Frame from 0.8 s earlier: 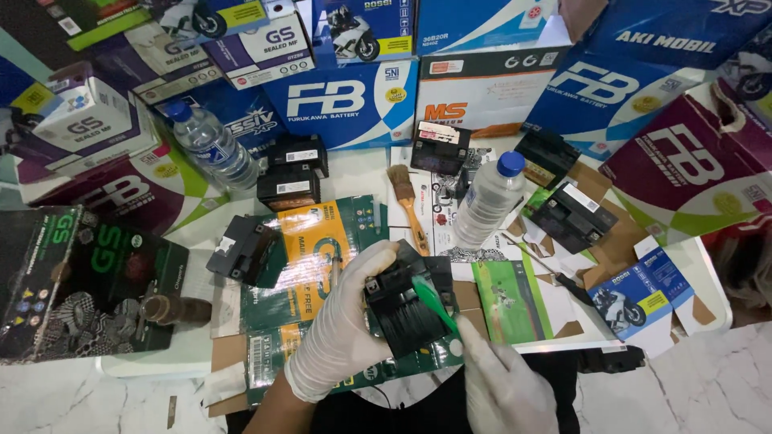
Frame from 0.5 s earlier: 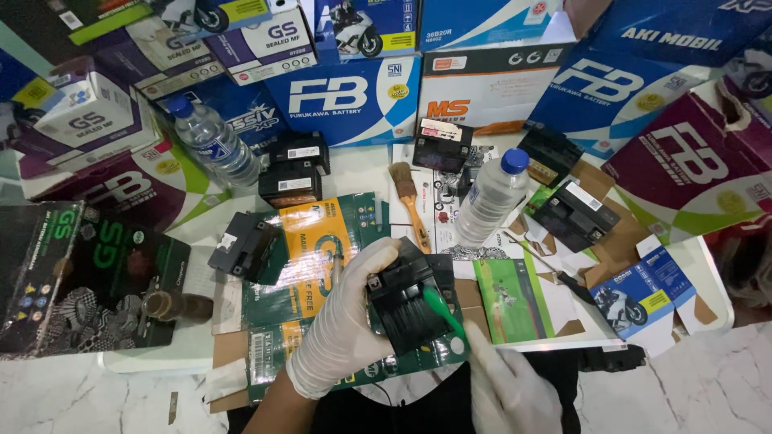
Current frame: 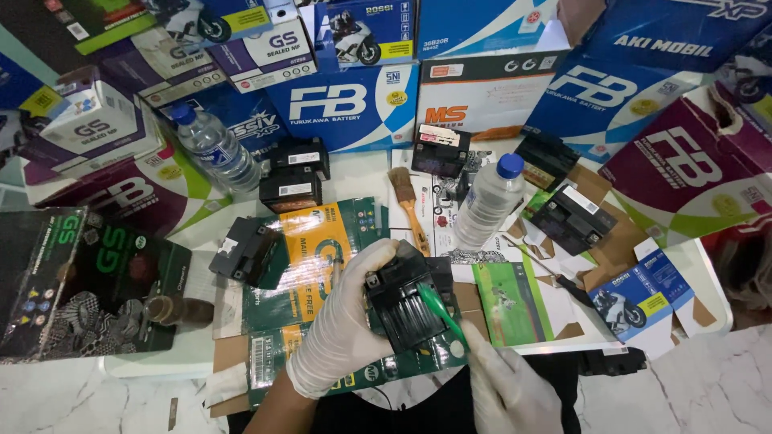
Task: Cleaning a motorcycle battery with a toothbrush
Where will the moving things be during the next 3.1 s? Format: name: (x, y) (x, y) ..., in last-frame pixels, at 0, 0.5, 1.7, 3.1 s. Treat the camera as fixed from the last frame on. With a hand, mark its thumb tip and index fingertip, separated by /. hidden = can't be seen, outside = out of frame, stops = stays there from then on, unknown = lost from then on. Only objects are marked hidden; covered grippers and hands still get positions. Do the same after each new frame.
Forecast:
green toothbrush: (444, 315) (435, 268) (422, 307) (413, 290)
right hand: (472, 368)/(465, 332) (465, 326)/(459, 283) (454, 368)/(443, 322) (448, 350)/(437, 302)

